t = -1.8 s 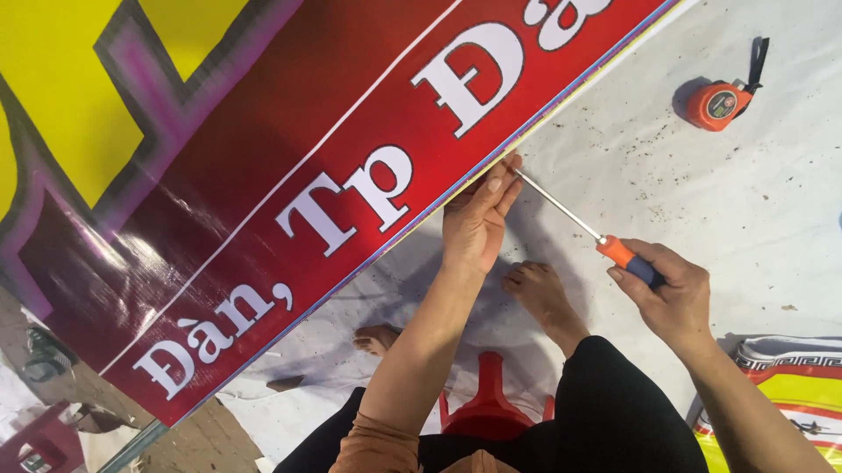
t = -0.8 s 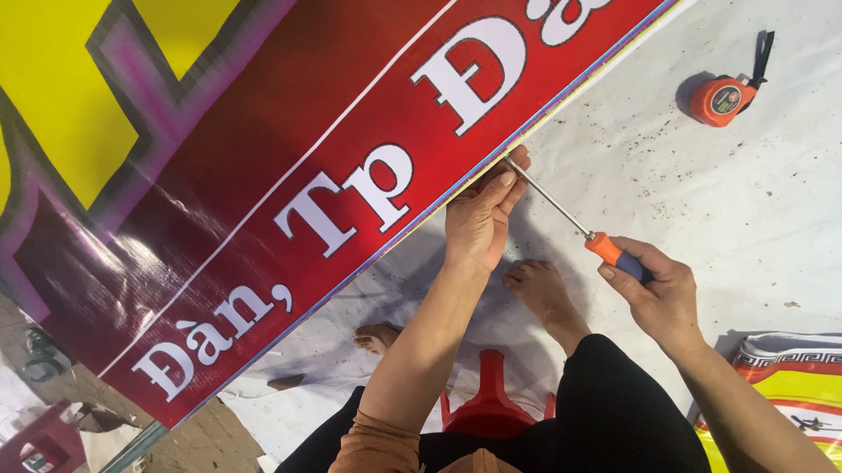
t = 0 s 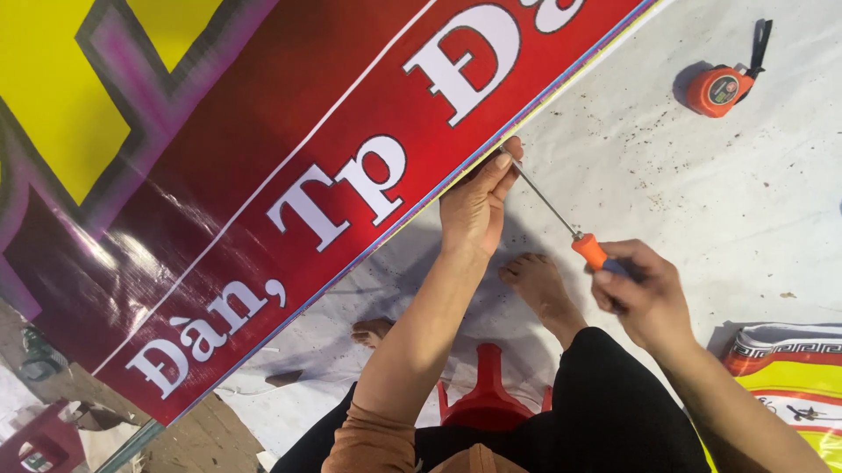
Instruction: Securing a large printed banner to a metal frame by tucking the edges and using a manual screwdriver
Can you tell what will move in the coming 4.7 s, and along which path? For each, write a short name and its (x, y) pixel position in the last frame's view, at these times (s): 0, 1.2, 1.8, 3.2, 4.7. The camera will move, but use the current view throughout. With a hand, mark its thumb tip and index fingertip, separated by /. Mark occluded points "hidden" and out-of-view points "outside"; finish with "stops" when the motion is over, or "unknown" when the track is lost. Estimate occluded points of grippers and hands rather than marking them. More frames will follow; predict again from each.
left hand: (506, 159)/(490, 135) (524, 167)/(511, 140) (518, 161)/(506, 141) (436, 204)/(442, 196) (510, 178)/(512, 157)
right hand: (597, 279)/(599, 250) (599, 286)/(605, 253) (602, 283)/(612, 251) (621, 270)/(590, 254) (585, 272)/(578, 243)

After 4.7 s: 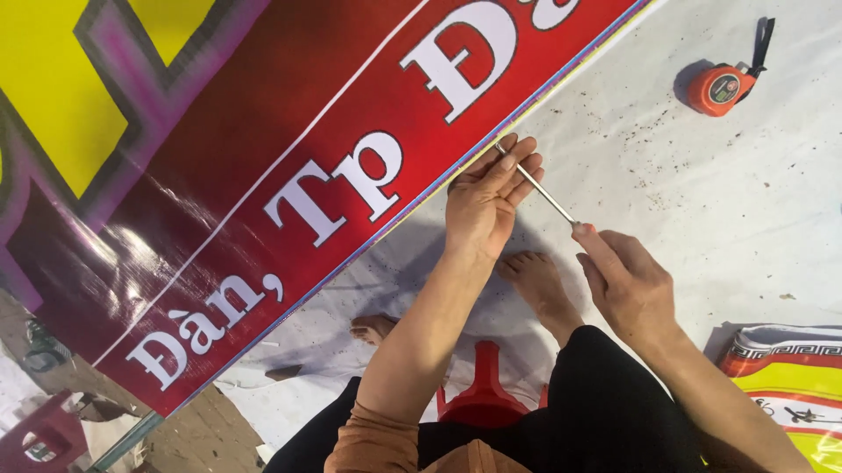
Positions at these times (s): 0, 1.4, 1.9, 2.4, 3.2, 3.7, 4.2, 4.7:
orange and blue screwdriver: (572, 223) (571, 235) (618, 168) (618, 177) (620, 195) stops
left hand: (507, 159)/(510, 138) (508, 150)/(509, 142) (418, 249)/(416, 229) (324, 262)/(342, 248) (366, 255)/(344, 244) (365, 252)/(353, 239) (361, 254)/(346, 246) (371, 235)/(379, 225)
right hand: (580, 256)/(573, 225) (587, 286)/(589, 236) (636, 198)/(644, 166) (499, 239)/(498, 222) (402, 231)/(400, 216) (398, 233)/(369, 230) (544, 116)/(528, 62) (447, 169)/(440, 162)

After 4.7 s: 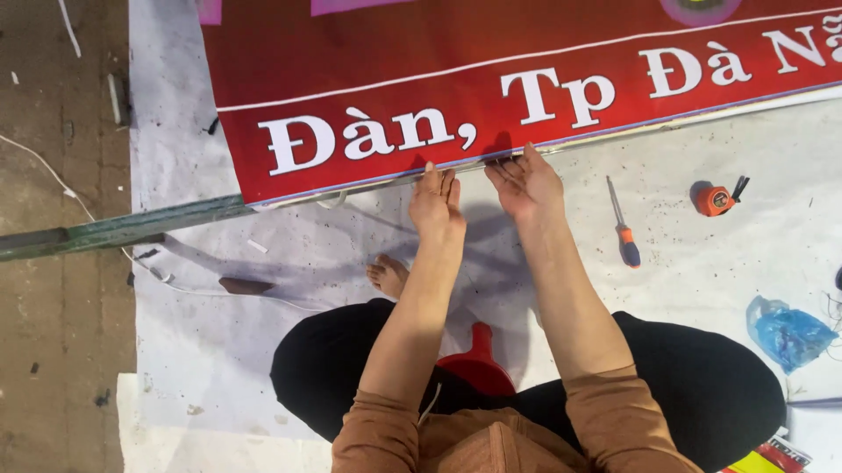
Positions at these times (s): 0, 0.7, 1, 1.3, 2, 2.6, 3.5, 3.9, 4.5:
left hand: (429, 165)/(427, 167) (428, 163)/(427, 167) (433, 164)/(430, 167) (455, 162)/(450, 176) (460, 167)/(453, 164) (463, 166)/(439, 151) (442, 169)/(422, 154) (439, 167)/(417, 152) (456, 160)/(435, 142)
right hand: (538, 142)/(515, 144) (515, 150)/(502, 148) (493, 139)/(485, 154) (488, 137)/(484, 155) (487, 149)/(478, 149) (538, 130)/(528, 142) (583, 127)/(557, 116) (632, 132)/(594, 124) (662, 136)/(632, 117)

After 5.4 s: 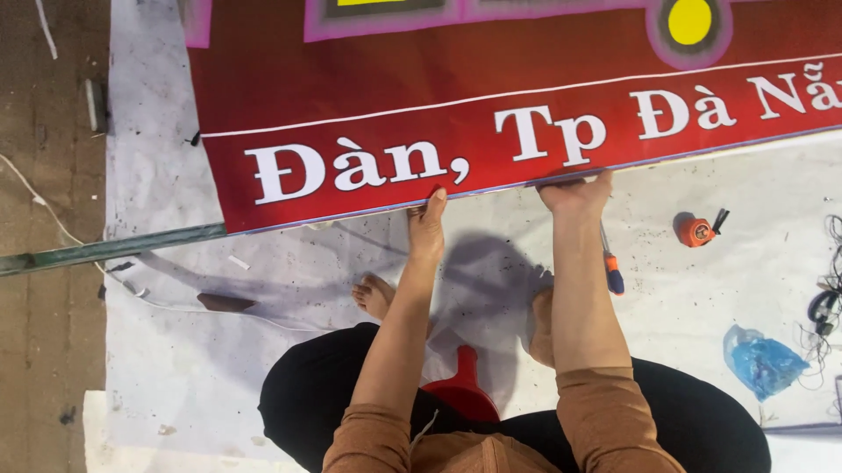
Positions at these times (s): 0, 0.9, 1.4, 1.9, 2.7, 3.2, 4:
orange and blue screwdriver: (606, 252) (606, 252) (606, 252) (595, 247) (563, 276) (463, 237) (316, 268)
left hand: (444, 193)/(425, 178) (450, 180)/(443, 185) (314, 213)/(268, 219) (313, 204)/(254, 174) (346, 204)/(327, 166) (378, 214)/(383, 178) (276, 225)/(268, 203)
right hand: (616, 161)/(580, 146) (521, 157)/(505, 163) (524, 185)/(521, 182) (595, 254)/(619, 244) (563, 283)/(576, 286) (473, 255)/(473, 235) (352, 282)/(343, 241)

